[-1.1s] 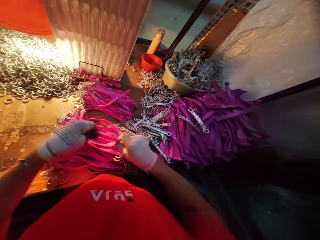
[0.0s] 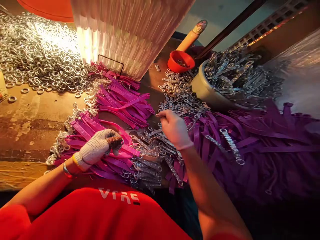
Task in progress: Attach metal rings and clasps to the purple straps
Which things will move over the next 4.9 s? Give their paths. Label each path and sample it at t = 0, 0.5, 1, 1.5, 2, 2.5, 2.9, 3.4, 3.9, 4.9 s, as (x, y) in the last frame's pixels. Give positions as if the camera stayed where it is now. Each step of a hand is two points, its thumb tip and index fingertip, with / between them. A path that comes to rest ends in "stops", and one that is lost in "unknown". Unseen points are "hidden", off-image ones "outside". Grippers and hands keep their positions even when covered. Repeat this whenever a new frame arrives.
purple strap: hidden hidden hidden hidden hidden (137, 106) (120, 124) (114, 121) (111, 123) (110, 119)
metal ring: (121, 141) (123, 156) (129, 149) (133, 143) (138, 138) (141, 134) (128, 140) hidden hidden hidden
left hand: (123, 137)/(119, 144) (125, 153)/(118, 161) (122, 167)/(115, 169) (128, 157)/(117, 163) (146, 102)/(139, 104) (155, 103)/(152, 107) (130, 139)/(121, 147) (117, 154)/(121, 154) (125, 142)/(115, 149) (121, 142)/(116, 148)
right hand: (161, 119)/(156, 116) (126, 154)/(121, 141) (120, 169)/(130, 179) (123, 165)/(128, 168) (141, 142)/(136, 136) (142, 138)/(138, 131) (132, 145)/(127, 136) (130, 150)/(125, 146) (126, 147)/(123, 137) (123, 141)/(122, 132)

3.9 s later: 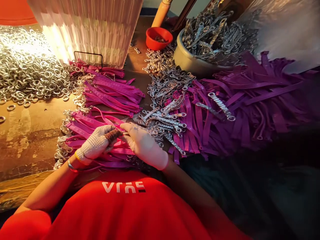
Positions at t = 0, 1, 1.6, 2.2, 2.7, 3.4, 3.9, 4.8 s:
purple strap: (104, 117) (102, 114) (105, 116) (103, 127) hidden hidden hidden hidden
metal ring: hidden hidden hidden hidden (114, 130) (123, 140) (125, 143) (138, 125)
left hand: (122, 130)/(114, 140) (118, 132)/(116, 139) (117, 136)/(115, 142) (76, 129)/(82, 123) (115, 120)/(121, 123) (121, 140)/(119, 128) (125, 140)/(120, 130) unknown
right hand: (124, 135)/(119, 127) (120, 131)/(116, 123) (120, 137)/(124, 136) (130, 148)/(136, 145) (141, 118)/(139, 116) (130, 136)/(121, 129) (125, 143)/(124, 144) (142, 128)/(137, 123)

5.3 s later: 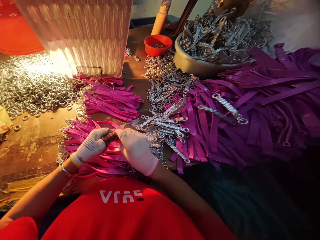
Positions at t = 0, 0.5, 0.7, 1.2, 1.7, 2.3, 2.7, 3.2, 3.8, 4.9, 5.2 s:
purple strap: (106, 123) (105, 126) (98, 130) (97, 131) (104, 138) hidden hidden hidden hidden hidden hidden
purple strap: hidden hidden hidden hidden hidden hidden hidden hidden hidden (109, 110) (118, 117)
metal ring: hidden hidden hidden hidden hidden hidden (105, 144) (108, 149) (112, 156) (134, 136) (129, 129)
left hand: (115, 135)/(110, 143) (111, 147)/(114, 149) (106, 151)/(111, 148) (111, 146)/(111, 151) (92, 138)/(94, 139) (101, 129)/(105, 127) (103, 141)/(103, 128) (105, 146)/(105, 136) (109, 161)/(106, 144) (124, 121)/(124, 119) (122, 118)/(121, 125)
right hand: (121, 138)/(117, 133) (119, 144)/(115, 138) (117, 145)/(114, 140) (118, 146)/(121, 142) (115, 149)/(125, 145) (141, 127)/(140, 123) (146, 127)/(143, 128) (121, 150)/(111, 140) (114, 154)/(108, 144) (137, 139)/(133, 131) (133, 131)/(127, 125)

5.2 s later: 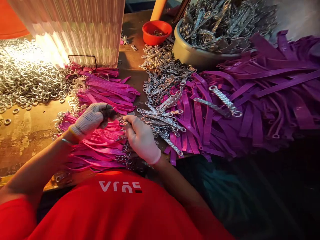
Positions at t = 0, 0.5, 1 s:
purple strap: (111, 110) (104, 117) (99, 122)
metal ring: (122, 122) (109, 133) hidden
left hand: (115, 111)/(115, 118) (108, 133)/(99, 141) (100, 136)/(97, 146)
right hand: (126, 125)/(121, 119) (113, 133)/(111, 127) (108, 138)/(108, 132)

